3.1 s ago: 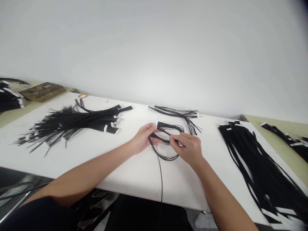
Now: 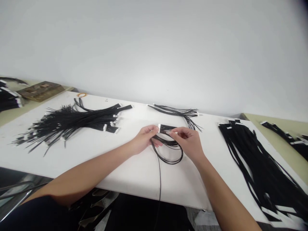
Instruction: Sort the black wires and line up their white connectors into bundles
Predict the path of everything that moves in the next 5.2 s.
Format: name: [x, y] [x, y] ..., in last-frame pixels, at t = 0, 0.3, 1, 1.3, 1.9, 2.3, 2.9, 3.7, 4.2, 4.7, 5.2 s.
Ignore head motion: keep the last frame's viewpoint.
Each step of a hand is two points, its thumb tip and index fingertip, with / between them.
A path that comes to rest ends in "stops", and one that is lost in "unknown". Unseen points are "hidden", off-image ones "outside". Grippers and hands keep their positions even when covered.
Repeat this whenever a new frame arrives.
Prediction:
black wire harness with white connectors: [168, 142] [168, 133] [166, 128] [166, 128] [168, 131] [168, 133] [167, 138] [167, 144] [168, 144] [165, 145] [164, 145]
left hand: [160, 129]/[159, 132] [153, 121]/[154, 124] [148, 116]/[152, 119] [148, 116]/[153, 119] [151, 119]/[154, 124] [153, 120]/[156, 124] [156, 124]/[158, 127] [161, 131]/[159, 135] [161, 131]/[162, 135] stops
right hand: [171, 133]/[172, 134] [183, 124]/[183, 124] [167, 133]/[164, 143] [162, 143]/[160, 146] [202, 121]/[199, 120] [219, 116]/[215, 115] [181, 130]/[181, 131] [173, 137]/[172, 141] [172, 136]/[172, 140] stops

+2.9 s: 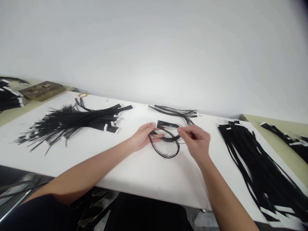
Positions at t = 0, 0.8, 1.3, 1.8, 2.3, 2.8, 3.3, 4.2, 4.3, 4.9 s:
black wire harness with white connectors: [167, 138] [167, 143] [168, 144] [165, 145] [164, 145] [163, 145] [163, 143] [164, 144] [164, 144] [175, 154]
left hand: [156, 124]/[158, 127] [161, 131]/[159, 135] [161, 131]/[162, 135] [161, 130]/[162, 135] [160, 129]/[162, 133] [159, 130]/[162, 134] [160, 130]/[160, 133] [160, 129]/[159, 132] [160, 129]/[160, 133] [165, 147]/[164, 139]
right hand: [181, 130]/[181, 131] [173, 137]/[172, 141] [172, 136]/[171, 140] [171, 136]/[170, 140] [169, 136]/[170, 141] [169, 136]/[169, 140] [167, 136]/[166, 138] [166, 135]/[168, 132] [166, 135]/[171, 127] [177, 125]/[175, 127]

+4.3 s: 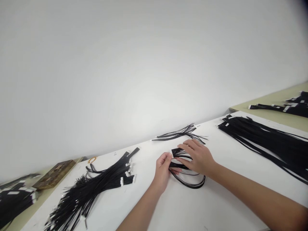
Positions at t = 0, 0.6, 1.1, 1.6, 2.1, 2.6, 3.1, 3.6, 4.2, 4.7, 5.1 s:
black wire harness with white connectors: [182, 167] [198, 173] [190, 165] [186, 154] [186, 155] [190, 150] [191, 148] [188, 149] [185, 144] stops
left hand: [171, 154]/[173, 158] [184, 169]/[180, 162] [191, 181]/[184, 167] [177, 163]/[175, 162] [173, 159]/[175, 159] [177, 161]/[174, 165] [174, 160]/[171, 167] [176, 161]/[171, 169] [168, 155]/[165, 162] stops
right hand: [179, 157]/[179, 148] [183, 143]/[184, 146] [197, 131]/[187, 137] [207, 128]/[196, 140] [206, 128]/[198, 141] [205, 127]/[197, 133] [188, 143]/[188, 149] [186, 145]/[187, 151] [193, 137]/[188, 139] stops

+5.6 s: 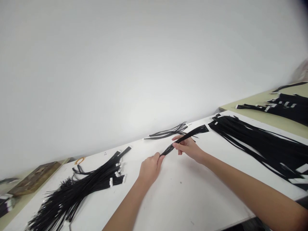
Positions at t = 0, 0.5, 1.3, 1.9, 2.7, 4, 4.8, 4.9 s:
black wire harness with white connectors: [178, 141] [181, 136] [218, 110] [250, 132] [261, 142] hidden hidden hidden
black wire harness with loose ends: [113, 164] [113, 164] [113, 164] [113, 164] [113, 164] [113, 164] [97, 177] [97, 177]
left hand: [162, 156]/[159, 162] [164, 158]/[163, 148] [165, 159]/[162, 146] [165, 161]/[164, 147] [166, 161]/[165, 147] [143, 154]/[134, 149] [125, 159]/[124, 159] [124, 158]/[124, 158]
right hand: [174, 143]/[174, 140] [180, 132]/[180, 136] [217, 108]/[212, 112] [236, 110]/[238, 115] [218, 132]/[240, 122] [199, 125]/[198, 117] [190, 131]/[185, 128] [189, 131]/[185, 128]

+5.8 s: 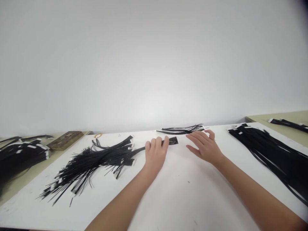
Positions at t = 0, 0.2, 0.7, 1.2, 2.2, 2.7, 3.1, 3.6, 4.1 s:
black wire harness with loose ends: [137, 151] [144, 150] [161, 148] [174, 145] [185, 144] [187, 144] [191, 143] [193, 138] [197, 134]
left hand: [161, 144]/[166, 137] [168, 147]/[175, 141] [158, 146]/[167, 137] [164, 151]/[163, 150] [160, 152]/[164, 151] [159, 152]/[164, 150] [162, 152]/[165, 151] [172, 153]/[172, 154] [181, 154]/[184, 160]
right hand: [189, 144]/[187, 138] [182, 150]/[180, 142] [192, 140]/[192, 138] [204, 133]/[202, 132] [221, 130]/[218, 123] [220, 130]/[219, 123] [220, 125]/[218, 124] [206, 127]/[201, 125] [198, 135]/[192, 129]

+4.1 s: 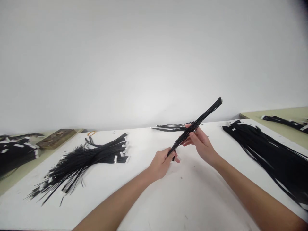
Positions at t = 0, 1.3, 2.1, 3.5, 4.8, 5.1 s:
black wire harness with loose ends: [188, 132] [181, 144] [171, 152] [175, 156] [164, 169] [167, 171]
left hand: [174, 151]/[177, 158] [170, 162]/[182, 145] [151, 135]/[150, 133] [159, 139]/[157, 136] [168, 151]/[164, 145] [170, 148]/[163, 146]
right hand: [190, 133]/[186, 127] [185, 155]/[175, 143] [186, 155]/[180, 157] [209, 120]/[210, 119] [177, 156]/[172, 147] [170, 161]/[172, 162]

